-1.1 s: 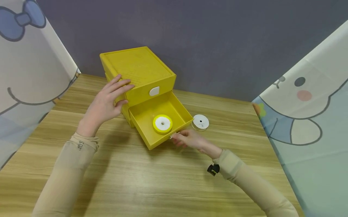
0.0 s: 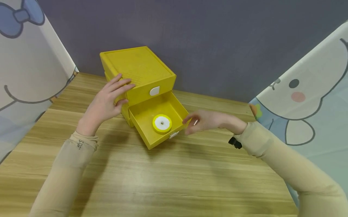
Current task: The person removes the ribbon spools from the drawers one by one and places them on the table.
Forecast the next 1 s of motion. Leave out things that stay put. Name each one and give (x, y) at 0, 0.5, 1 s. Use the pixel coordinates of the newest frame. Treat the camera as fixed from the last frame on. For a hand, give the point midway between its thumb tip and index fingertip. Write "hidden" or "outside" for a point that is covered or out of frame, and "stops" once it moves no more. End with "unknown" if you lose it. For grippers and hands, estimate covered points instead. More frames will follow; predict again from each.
right hand: (184, 130) (177, 120) unknown

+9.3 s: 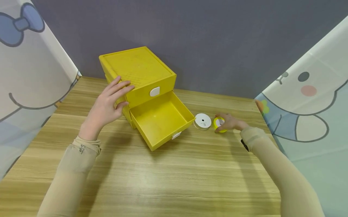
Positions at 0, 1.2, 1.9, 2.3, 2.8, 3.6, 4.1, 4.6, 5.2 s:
yellow plastic drawer with white handle: (162, 124) (162, 124) (162, 124) (162, 124) (162, 124) (162, 123) (161, 120) (159, 118) (157, 114)
right hand: (217, 125) (207, 125) (194, 135) (184, 140) (177, 141) (174, 139) (172, 134) (167, 128) (162, 122)

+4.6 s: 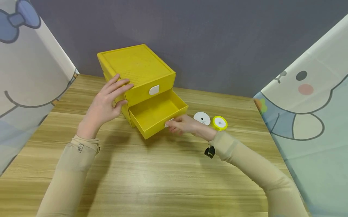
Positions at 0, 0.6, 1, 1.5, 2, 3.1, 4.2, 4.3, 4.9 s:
yellow plastic drawer with white handle: (159, 116) (156, 113) (156, 112) (155, 111) (154, 110) (152, 108) (150, 106) stops
right hand: (166, 127) (161, 121) (160, 119) (158, 117) (157, 115) (152, 109) (150, 106) (150, 107) (153, 113)

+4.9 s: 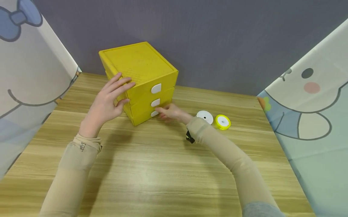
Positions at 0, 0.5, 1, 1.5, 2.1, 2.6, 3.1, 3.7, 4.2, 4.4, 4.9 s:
yellow plastic drawer with white handle: (152, 115) (152, 115) (152, 115) (152, 115) (154, 116) (155, 117) (157, 119) (158, 121) (159, 122) (160, 123) (161, 125)
right hand: (155, 112) (150, 115) (150, 117) (150, 116) (152, 120) (155, 124) (159, 130) (162, 133) (164, 137) (165, 139) (167, 142)

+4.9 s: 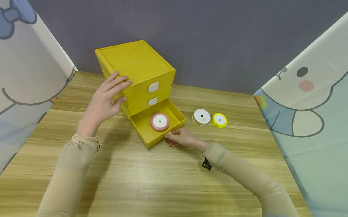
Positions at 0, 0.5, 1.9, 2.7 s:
right hand: (165, 141) (167, 143) (176, 125) unknown

